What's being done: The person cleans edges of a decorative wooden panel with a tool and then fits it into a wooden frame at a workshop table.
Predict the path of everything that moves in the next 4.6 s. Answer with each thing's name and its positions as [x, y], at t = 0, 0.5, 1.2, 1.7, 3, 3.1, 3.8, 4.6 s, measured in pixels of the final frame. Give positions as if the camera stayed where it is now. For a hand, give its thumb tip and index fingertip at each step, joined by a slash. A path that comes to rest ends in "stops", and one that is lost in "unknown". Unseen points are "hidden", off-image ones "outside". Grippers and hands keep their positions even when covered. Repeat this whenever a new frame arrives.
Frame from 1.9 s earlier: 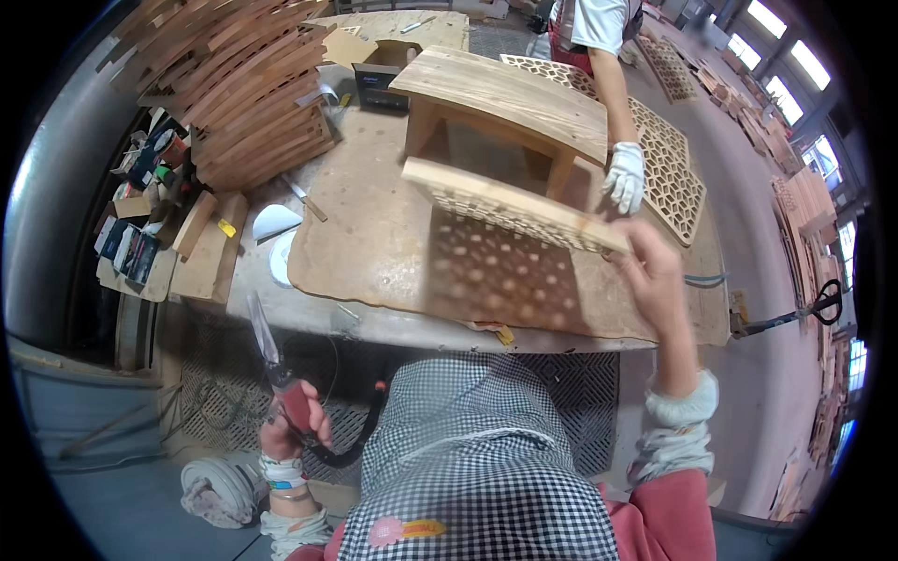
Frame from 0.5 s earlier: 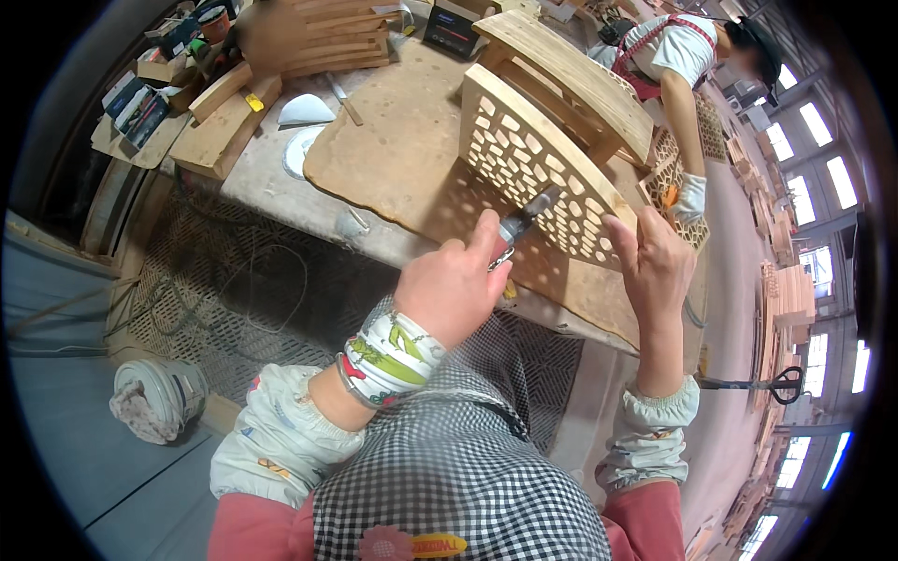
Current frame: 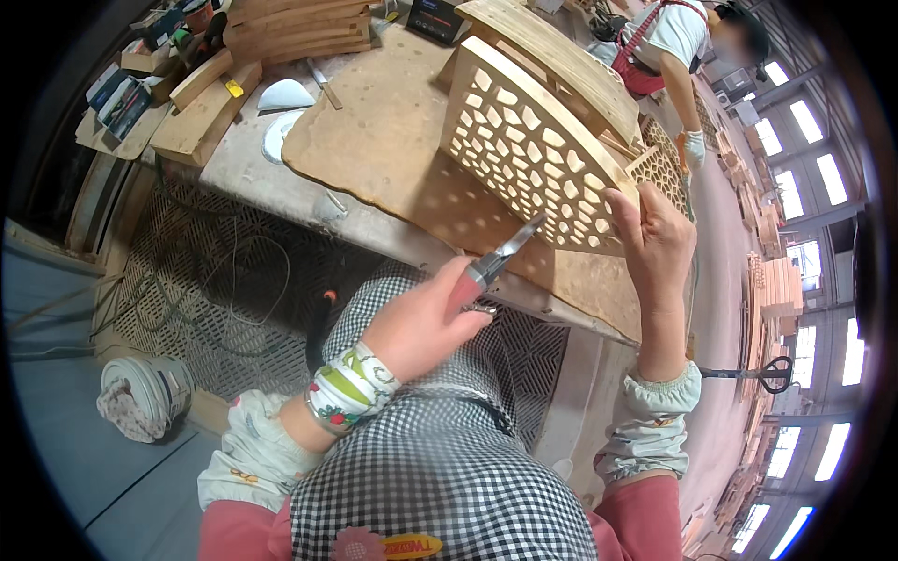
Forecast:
wooden lattice panel: [533, 160] [535, 164] [538, 169] [546, 172] [539, 179] [539, 178] [530, 191] [564, 175]
red-handled pneumatic file tool: [481, 272] [511, 232] [498, 239] [459, 255] [473, 224] [474, 223] [485, 257] [380, 309]
left hand: [488, 321]/[466, 261] [502, 270]/[485, 226] [493, 258]/[475, 233] [457, 283]/[443, 253] [469, 244]/[459, 218] [468, 247]/[460, 223] [473, 311]/[453, 239] [383, 339]/[377, 329]
right hand: [610, 191]/[636, 213] [599, 199]/[639, 231] [617, 210]/[637, 220] [642, 204]/[649, 216] [622, 230]/[648, 241] [623, 229]/[650, 241] [596, 251]/[638, 268] [675, 249]/[668, 223]

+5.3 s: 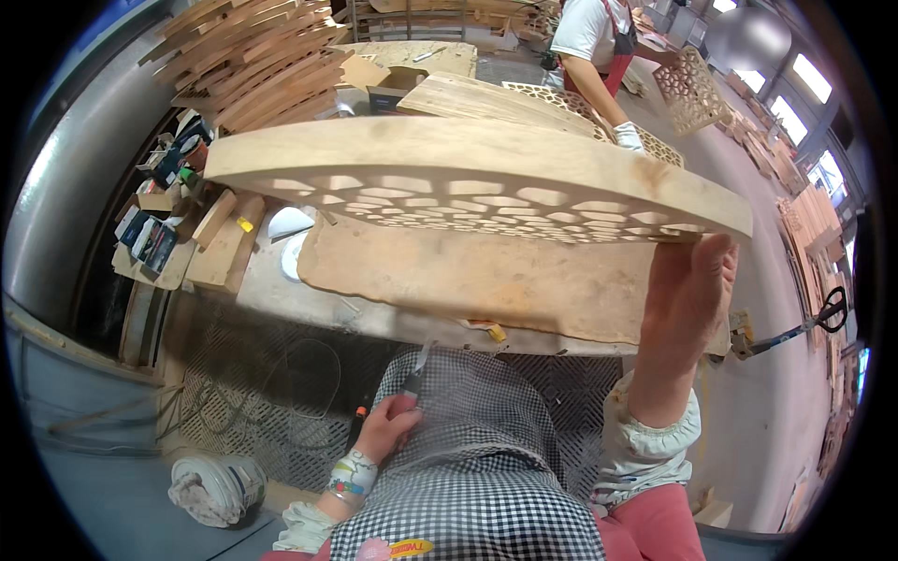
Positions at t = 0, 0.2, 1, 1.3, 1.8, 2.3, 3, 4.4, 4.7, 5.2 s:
wooden lattice panel: [477, 196] [480, 194] [478, 211] [420, 213] [391, 235] [395, 235] [415, 231] [413, 233] [409, 239] [413, 242]
red-handled pneumatic file tool: [411, 387] [411, 389] [409, 389] [413, 398] [424, 342] [434, 312] [446, 315] [429, 322] [422, 333] [430, 328]
left hand: [419, 415]/[412, 403] [419, 415]/[412, 405] [415, 417]/[409, 401] [419, 425]/[401, 389] [438, 374]/[412, 339] [439, 333]/[421, 315] [454, 340]/[429, 324] [427, 339]/[420, 332] [428, 364]/[404, 340] [440, 360]/[410, 333]
right hand: [726, 242]/[704, 199] [735, 241]/[715, 200] [701, 221]/[673, 183] [585, 202]/[569, 186] [477, 245]/[484, 222] [488, 247]/[489, 232] [493, 221]/[500, 198] [507, 230]/[507, 222] [499, 247]/[500, 236] [504, 255]/[505, 235]

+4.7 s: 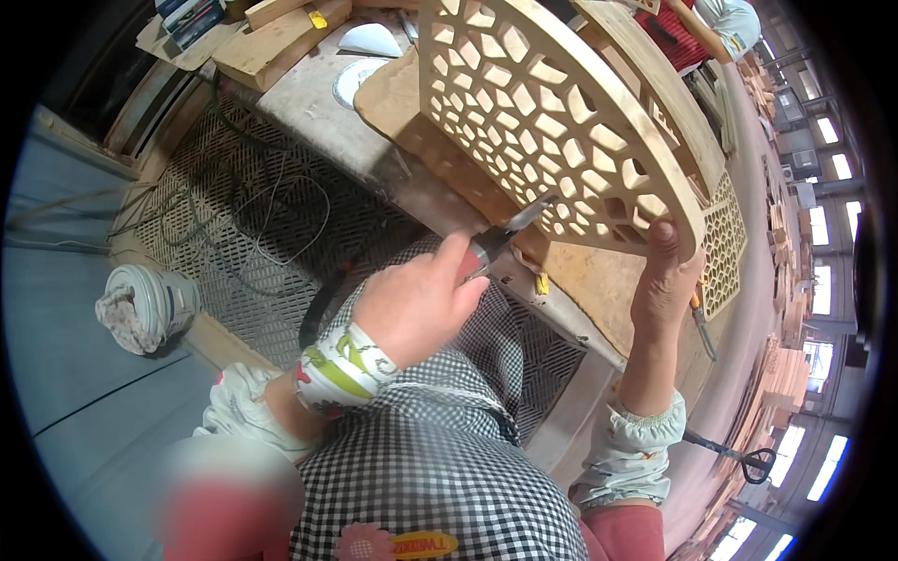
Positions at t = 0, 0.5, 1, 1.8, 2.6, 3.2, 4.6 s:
wooden lattice panel: [547, 132] [549, 139] [554, 140] [551, 142] [551, 143] [548, 145] [571, 153]
red-handled pneumatic file tool: [487, 245] [497, 243] [493, 247] [483, 231] [482, 268] [502, 261] [531, 271]
left hand: [476, 285]/[458, 241] [487, 286]/[469, 235] [485, 289]/[466, 242] [470, 245]/[474, 245] [463, 292]/[464, 279] [487, 272]/[493, 286] [513, 311]/[492, 279]
right hand: [657, 217]/[643, 201] [658, 230]/[643, 202] [663, 226]/[648, 207] [667, 239]/[657, 208] [650, 241]/[641, 228] [642, 249]/[636, 239] [669, 243]/[656, 217]

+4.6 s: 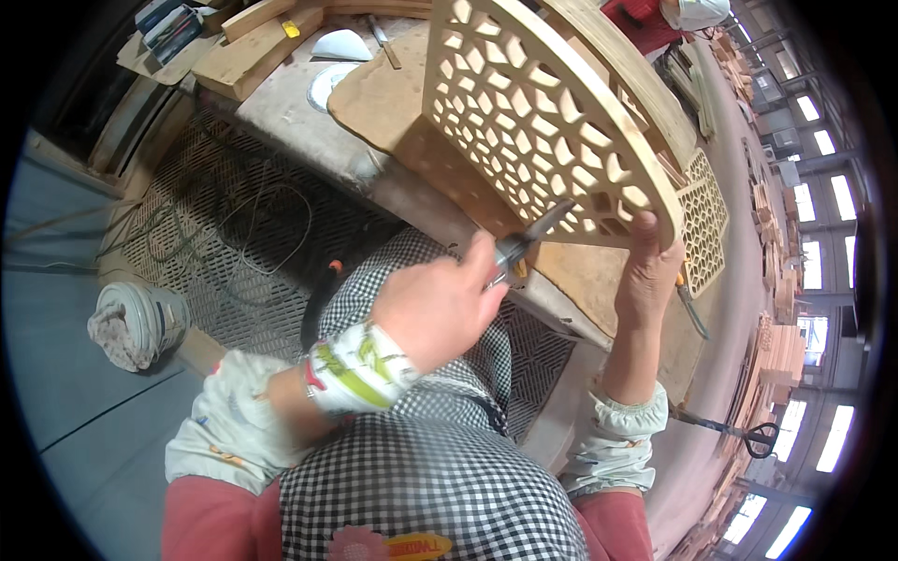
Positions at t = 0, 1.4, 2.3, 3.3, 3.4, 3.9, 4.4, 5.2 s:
wooden lattice panel: [536, 135] [569, 156] [568, 153] [569, 152] [572, 152] [559, 162] stops
red-handled pneumatic file tool: [507, 252] [481, 239] [491, 220] [460, 208] [459, 214] [490, 279] [518, 268] [538, 295]
left hand: [492, 292]/[469, 263] [477, 263]/[453, 250] [483, 234]/[461, 219] [459, 232]/[439, 205] [452, 241]/[431, 218] [475, 326]/[472, 264] [499, 313]/[483, 266] [534, 312]/[522, 319]
right hand: [640, 211]/[627, 191] [678, 250]/[670, 218] [681, 249]/[669, 218] [651, 225]/[642, 207] [652, 228]/[642, 209] [648, 266]/[639, 253] [652, 262]/[640, 253] [644, 270]/[657, 245]

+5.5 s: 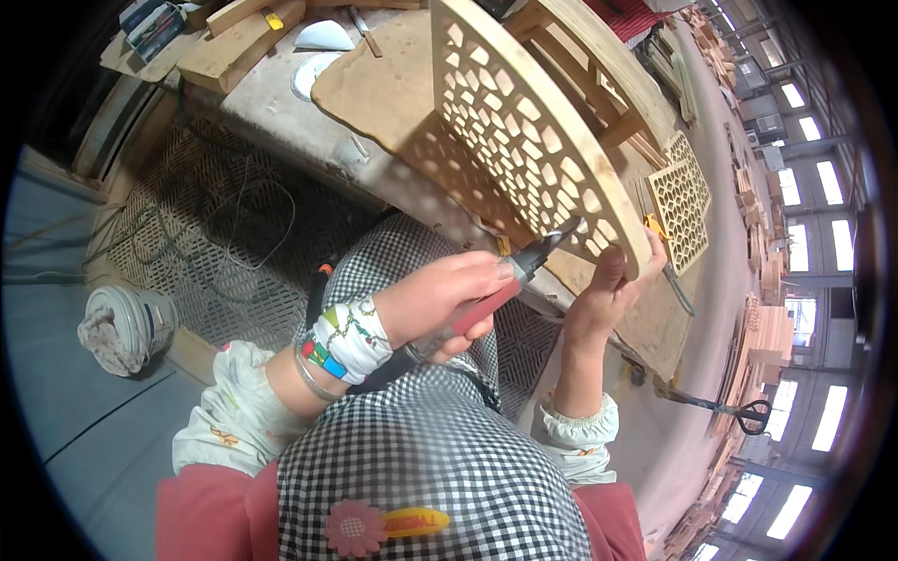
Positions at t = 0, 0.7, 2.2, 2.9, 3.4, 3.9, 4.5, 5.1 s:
wooden lattice panel: [525, 140] [534, 135] [517, 147] [583, 178] [562, 196] [575, 194] [559, 196] [585, 186]
red-handled pneumatic file tool: [511, 275] [509, 269] [498, 281] [439, 282] [471, 235] [446, 244] [500, 253] [469, 252]
left hand: [500, 272]/[506, 293] [496, 273]/[502, 290] [475, 281]/[495, 305] [422, 325]/[424, 276] [466, 279]/[450, 209] [445, 296]/[433, 227] [477, 307]/[462, 238] [472, 293]/[454, 242]
right hand: [618, 247]/[635, 224] [628, 236]/[634, 217] [605, 257]/[599, 248] [665, 254]/[682, 241] [632, 292]/[650, 294] [664, 275]/[665, 283] [627, 293]/[644, 297] [657, 264]/[663, 273]

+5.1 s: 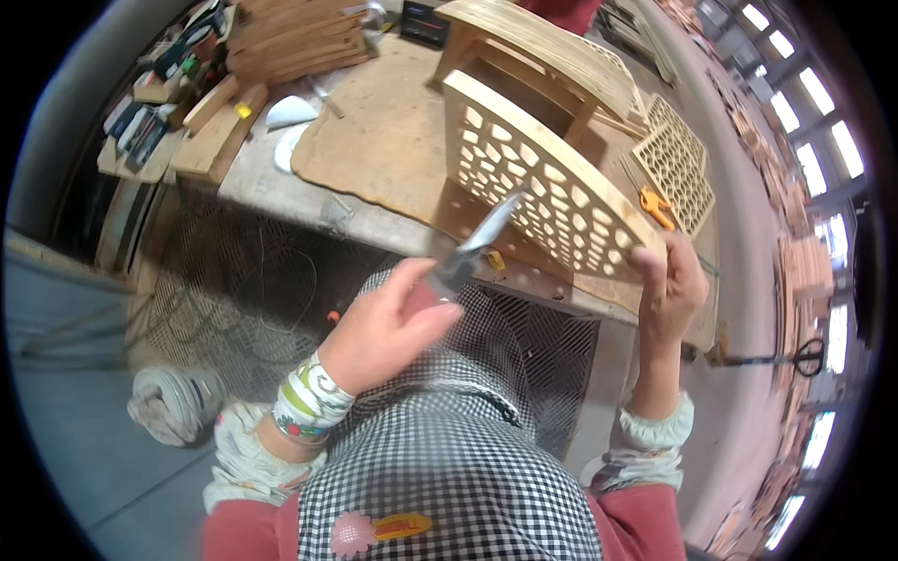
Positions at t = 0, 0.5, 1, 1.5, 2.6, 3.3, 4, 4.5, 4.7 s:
wooden lattice panel: [542, 185] [558, 171] [617, 133] [539, 146] [582, 192] [579, 191] [592, 184] stops
red-handled pneumatic file tool: [445, 278] [375, 307] [377, 308] [380, 308] [509, 252] [517, 286] [506, 306] [532, 270] [531, 266]
left hand: [453, 315]/[431, 271] [388, 333]/[376, 316] [391, 337]/[369, 316] [392, 339]/[368, 309] [503, 265]/[506, 261] [512, 303]/[515, 312] [498, 322]/[501, 328] [530, 283]/[524, 295] [528, 280]/[520, 294]
right hand: [634, 239]/[648, 246] [651, 225]/[664, 201] [697, 171]/[708, 160] [622, 160]/[621, 127] [684, 236]/[686, 211] [658, 238]/[669, 216] [676, 230]/[678, 213] [674, 235]/[675, 221] [663, 230]/[672, 214]

